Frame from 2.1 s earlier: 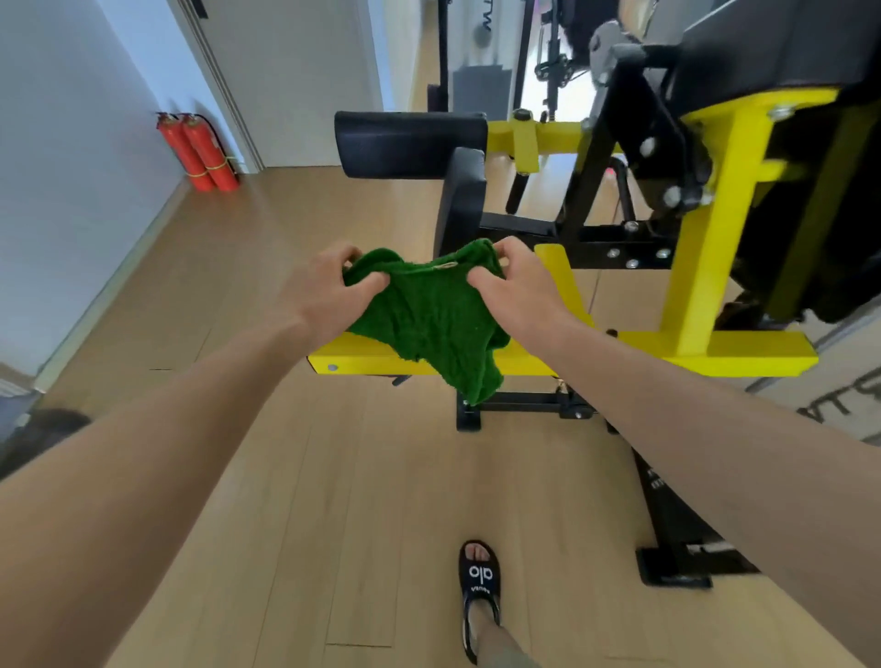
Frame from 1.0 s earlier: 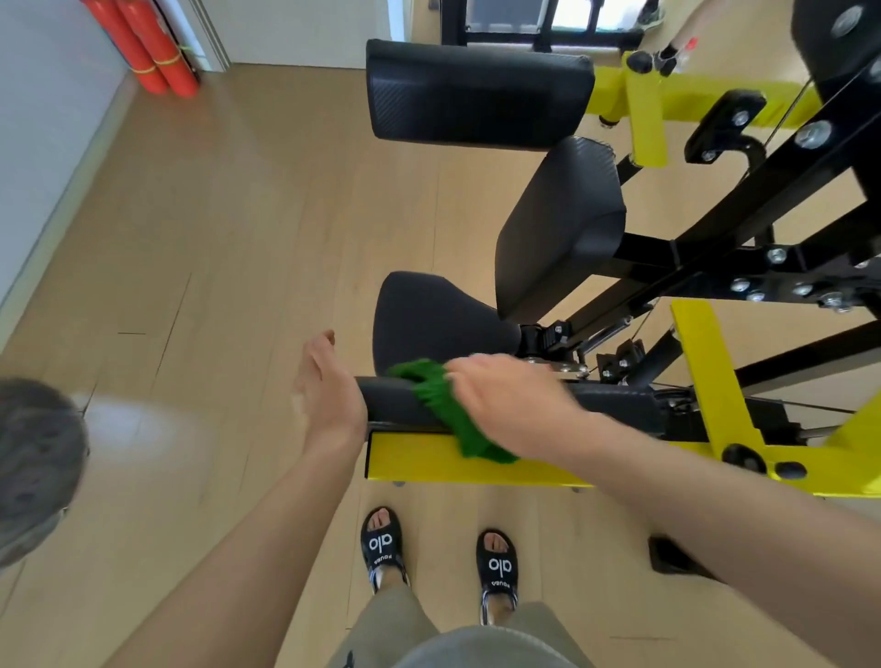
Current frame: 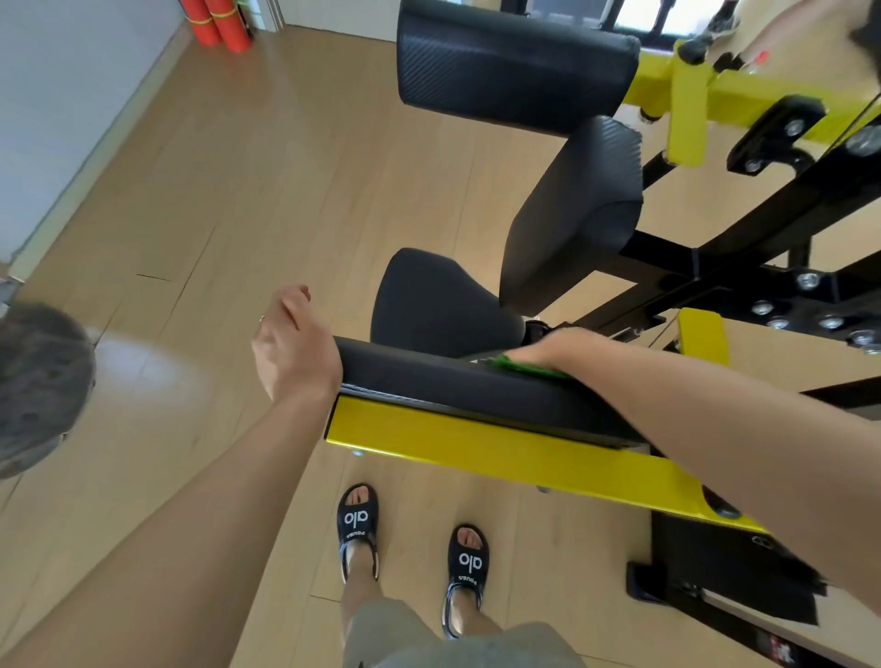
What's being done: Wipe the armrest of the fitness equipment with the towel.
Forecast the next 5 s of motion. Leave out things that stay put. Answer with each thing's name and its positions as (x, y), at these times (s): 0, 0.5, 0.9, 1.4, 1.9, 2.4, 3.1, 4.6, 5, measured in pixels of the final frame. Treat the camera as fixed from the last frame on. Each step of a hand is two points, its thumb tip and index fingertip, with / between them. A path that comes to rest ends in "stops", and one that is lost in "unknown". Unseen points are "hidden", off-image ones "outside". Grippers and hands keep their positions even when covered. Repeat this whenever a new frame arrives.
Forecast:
green towel: (523, 366) (601, 415) (475, 342) (371, 370) (375, 269) (449, 120) (531, 44) (485, 120) (454, 77)
left hand: (283, 303)/(313, 294) (283, 307)/(316, 302) (279, 308)/(315, 299) (289, 283)/(329, 286) (291, 157)/(329, 185) outside/(403, 21) (511, 14)/(522, 35) (521, 26)/(525, 43) (515, 27)/(519, 46)
right hand: (493, 359)/(539, 355) (592, 367)/(595, 379) (450, 354)/(445, 357) (313, 341)/(335, 351) (419, 212)/(377, 228) (461, 120)/(453, 97) (506, 28)/(538, 48) (503, 107)/(483, 103) (456, 59)/(472, 92)

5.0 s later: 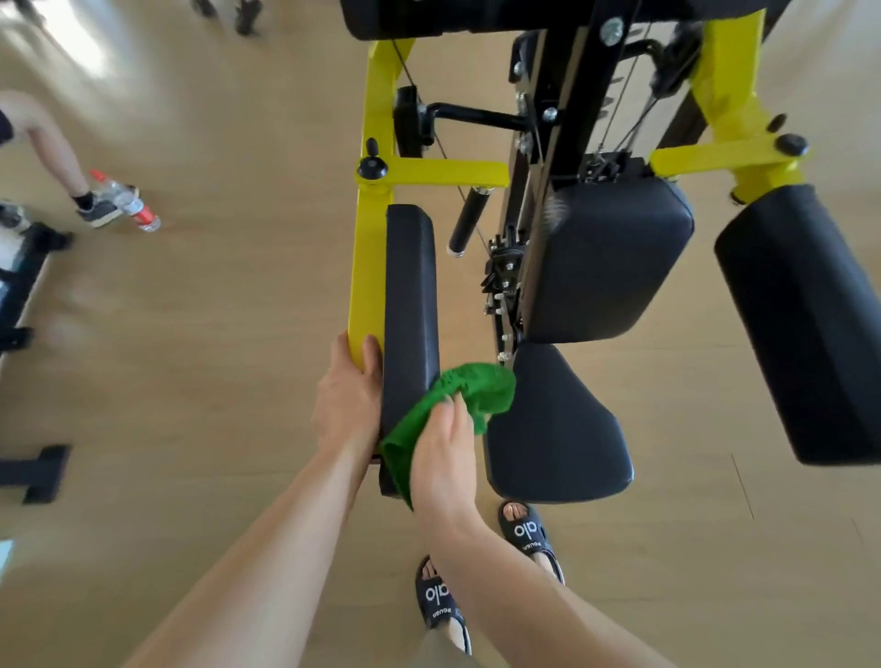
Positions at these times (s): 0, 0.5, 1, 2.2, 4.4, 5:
green towel: (447, 404) (600, 276) (568, 197) (642, 196) (611, 255) (654, 183)
left hand: (366, 336)/(355, 341) (361, 305)/(335, 280) (546, 160)/(537, 152) (568, 171)/(576, 192) (571, 186)/(575, 202) (561, 177)/(590, 222)
right hand: (445, 399)/(447, 383) (677, 243)/(607, 236) (571, 210)/(561, 199) (682, 188)/(662, 181) (652, 266)/(643, 276) (662, 174)/(667, 192)

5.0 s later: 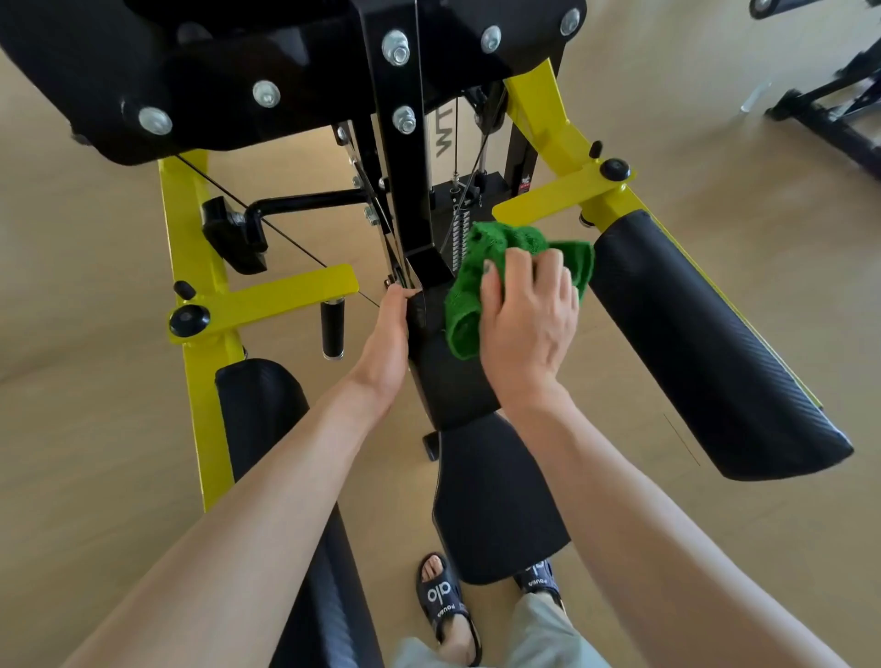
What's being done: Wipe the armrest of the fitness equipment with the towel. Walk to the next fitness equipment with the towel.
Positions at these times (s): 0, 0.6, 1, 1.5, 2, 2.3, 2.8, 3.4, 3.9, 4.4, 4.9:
green towel: (502, 269) (513, 250) (542, 353) (446, 409) (488, 367) (589, 324) (727, 327) outside outside outside outside
left hand: (405, 290)/(454, 319) (398, 289)/(461, 308) (398, 292)/(449, 305) (401, 296)/(452, 309) (466, 302)/(483, 259) (568, 319)/(600, 264) (779, 276)/(762, 289) outside outside outside outside
right hand: (506, 261)/(519, 273) (512, 256)/(522, 270) (550, 360)/(549, 348) (448, 407)/(436, 406) (491, 343)/(481, 359) (590, 274)/(600, 310) (837, 259)/(756, 287) outside outside outside outside

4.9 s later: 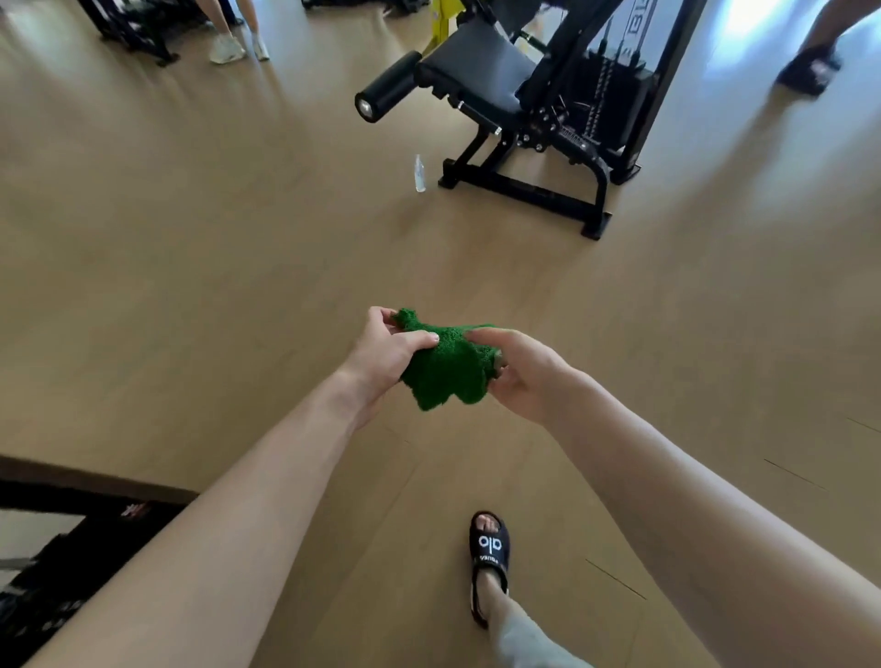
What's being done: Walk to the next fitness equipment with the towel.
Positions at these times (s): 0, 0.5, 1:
green towel: (447, 365) (472, 161) (481, 76)
left hand: (438, 335)/(411, 319) (460, 133)/(461, 103) (472, 68)/(479, 54)
right hand: (465, 344)/(466, 347) (478, 139)/(507, 122) (488, 72)/(492, 55)

